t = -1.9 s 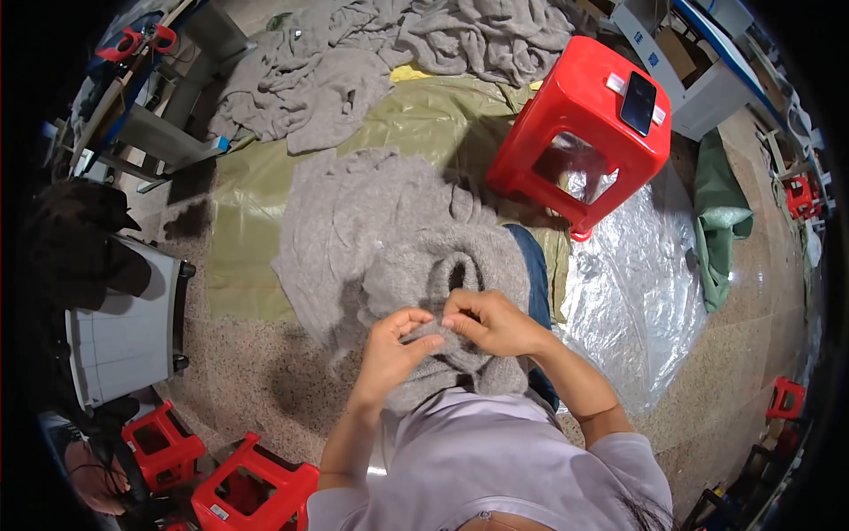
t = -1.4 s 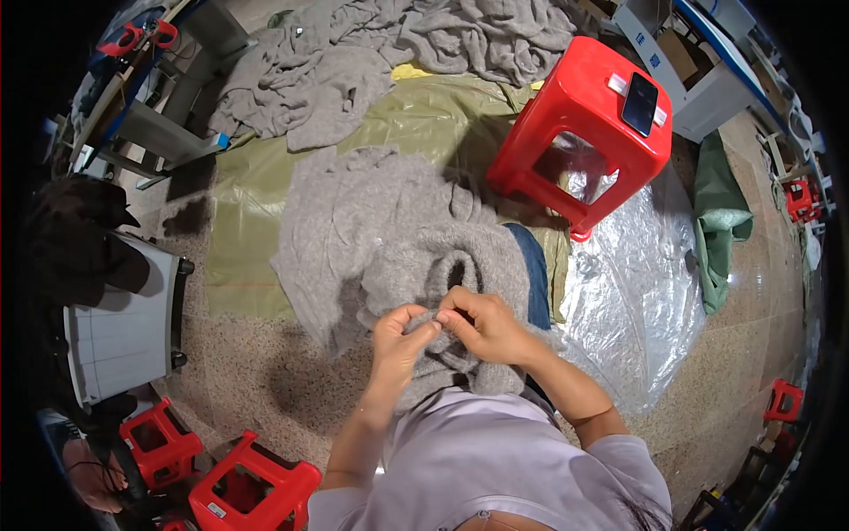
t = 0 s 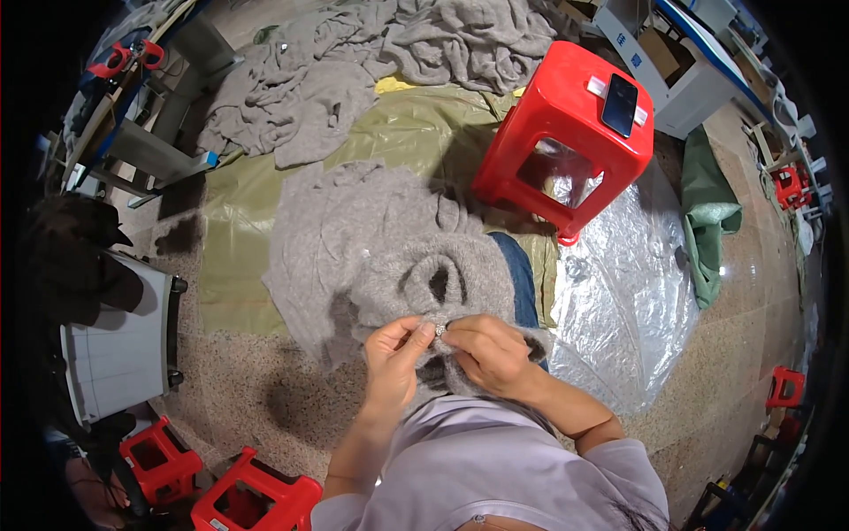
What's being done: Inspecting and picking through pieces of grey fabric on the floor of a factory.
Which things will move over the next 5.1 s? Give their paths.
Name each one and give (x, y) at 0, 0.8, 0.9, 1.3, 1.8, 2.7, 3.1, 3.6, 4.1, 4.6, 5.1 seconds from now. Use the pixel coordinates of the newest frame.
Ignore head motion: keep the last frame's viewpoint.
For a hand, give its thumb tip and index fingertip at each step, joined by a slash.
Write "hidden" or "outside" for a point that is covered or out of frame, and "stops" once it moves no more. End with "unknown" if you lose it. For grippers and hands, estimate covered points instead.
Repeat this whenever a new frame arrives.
left hand: (430, 331)/(431, 324) (427, 340)/(424, 336) (426, 341)/(423, 337) (430, 336)/(435, 322) (417, 336)/(420, 331) (366, 332)/(368, 319) (394, 323)/(399, 316) (422, 330)/(425, 326) (433, 348)/(430, 340) (425, 343)/(427, 333) (405, 339)/(408, 332)
right hand: (456, 346)/(453, 335) (452, 342)/(442, 327) (449, 347)/(446, 336) (457, 326)/(455, 314) (435, 330)/(434, 318) (509, 315)/(502, 301) (504, 331)/(496, 314) (452, 357)/(443, 342) (462, 349)/(443, 337) (448, 347)/(451, 338) (435, 332)/(428, 309)

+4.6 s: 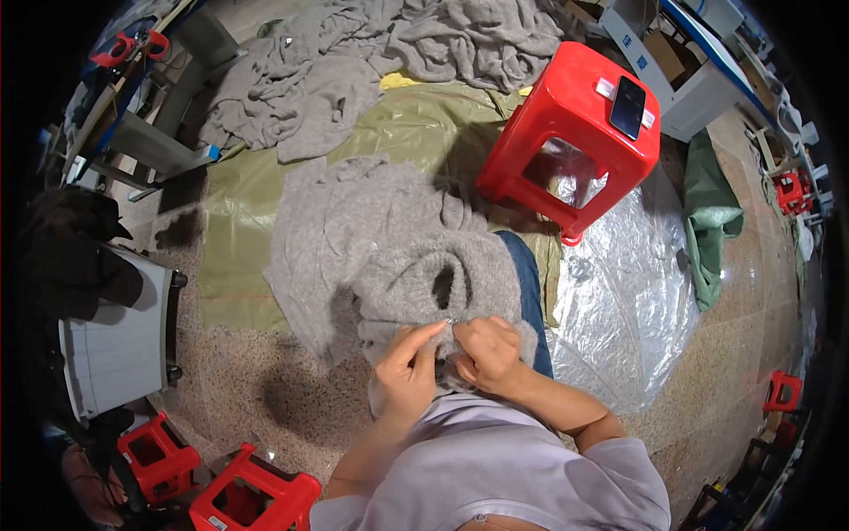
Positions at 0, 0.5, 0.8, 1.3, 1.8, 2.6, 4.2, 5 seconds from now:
grey knit sweater: (439, 300) (432, 306) (432, 305) (435, 301) (436, 307) hidden (417, 348) (273, 350)
left hand: (432, 341)/(435, 331) (412, 337)/(415, 330) (419, 341)/(423, 332) (421, 345)/(421, 334) (382, 327)/(384, 314) (429, 329)/(434, 325) (396, 420)/(413, 399) (247, 416)/(254, 407)
right hand: (456, 345)/(460, 337) (443, 330)/(437, 307) (435, 330)/(441, 330) (435, 336)/(440, 330) (460, 345)/(458, 334) (468, 351)/(456, 343) (505, 426)/(493, 405) (469, 305)/(471, 300)

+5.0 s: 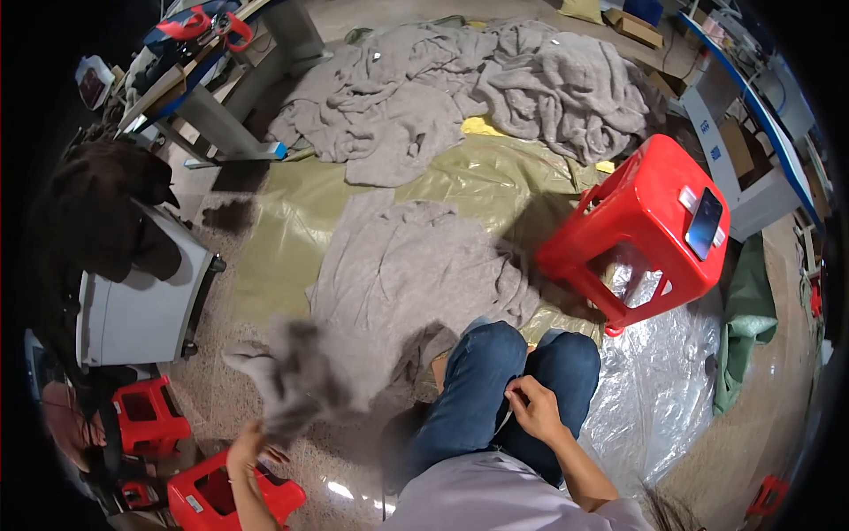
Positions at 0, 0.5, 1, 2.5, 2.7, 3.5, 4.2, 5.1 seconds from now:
grey knit sweater: (302, 378) (304, 374) (325, 95) hidden hidden hidden hidden hidden
grey knit sweater: (405, 279) (405, 279) (405, 279) (442, 254) (493, 405) (491, 389) (488, 372) hidden
left hand: (262, 433)/(270, 425) (221, 263)/(229, 259) (315, 205)/(310, 195) unknown
right hand: (509, 393)/(511, 390) (493, 392)/(500, 391) (499, 387)/(505, 394) (671, 473)/(697, 344) (598, 417)/(585, 404) (589, 348)/(586, 362) (587, 346)/(590, 340) unknown

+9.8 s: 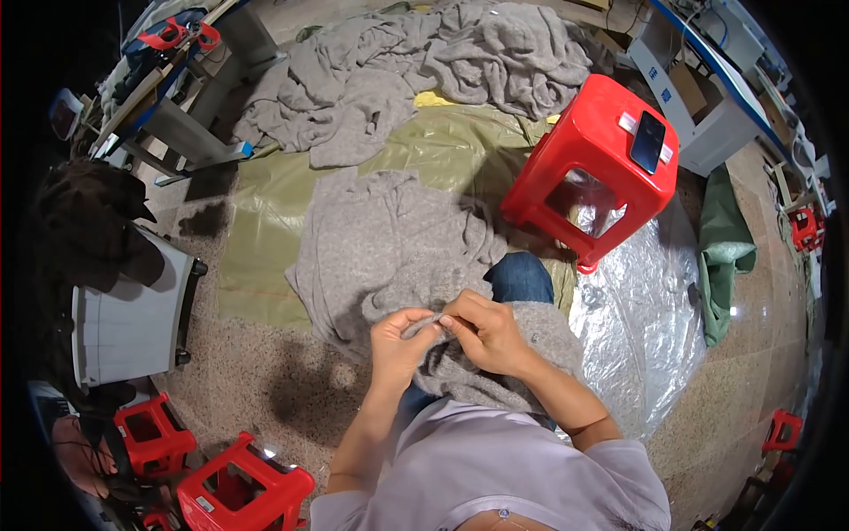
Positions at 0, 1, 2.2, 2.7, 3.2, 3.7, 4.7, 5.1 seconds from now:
grey knit sweater: (467, 348) (468, 341) (453, 335) (418, 358) (471, 357) (466, 356) (478, 345) (476, 353)
left hand: (437, 326)/(437, 317) (430, 317)/(437, 315) (452, 322)/(451, 312) (370, 374)/(383, 382) (444, 335)/(445, 317) (440, 319)/(436, 313) (442, 312)/(448, 311) (449, 326)/(445, 314)
right hand: (448, 320)/(450, 319) (532, 329)/(529, 320) (473, 326)/(474, 321) (495, 313)/(480, 296) (461, 307)/(464, 310) (443, 313)/(445, 313) (494, 345)/(489, 334) (469, 340)/(472, 334)

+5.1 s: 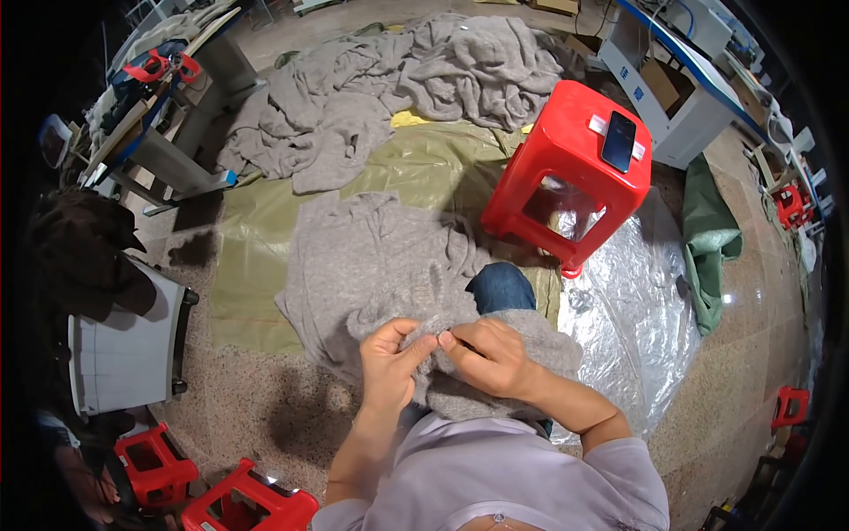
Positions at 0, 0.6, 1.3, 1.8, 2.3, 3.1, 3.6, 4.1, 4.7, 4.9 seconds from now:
grey knit sweater: (458, 361) (456, 363) (449, 349) (450, 351) (445, 348) (463, 355) (459, 363) (459, 362) stops
left hand: (430, 337)/(426, 326) (427, 341)/(418, 329) (425, 355)/(426, 347) (390, 353)/(391, 352) (429, 381)/(412, 375) (424, 335)/(416, 322) (438, 344)/(431, 333) (435, 336)/(433, 325) (379, 334)/(378, 317) (380, 352)/(371, 321)
right hand: (449, 350)/(451, 343) (456, 345)/(441, 335) (451, 363)/(449, 353) (501, 307)/(484, 295) (490, 302)/(475, 295) (480, 297)/(484, 290) (445, 320)/(448, 321) (444, 315)/(446, 318) (477, 343)/(474, 321) (520, 326)/(511, 309)

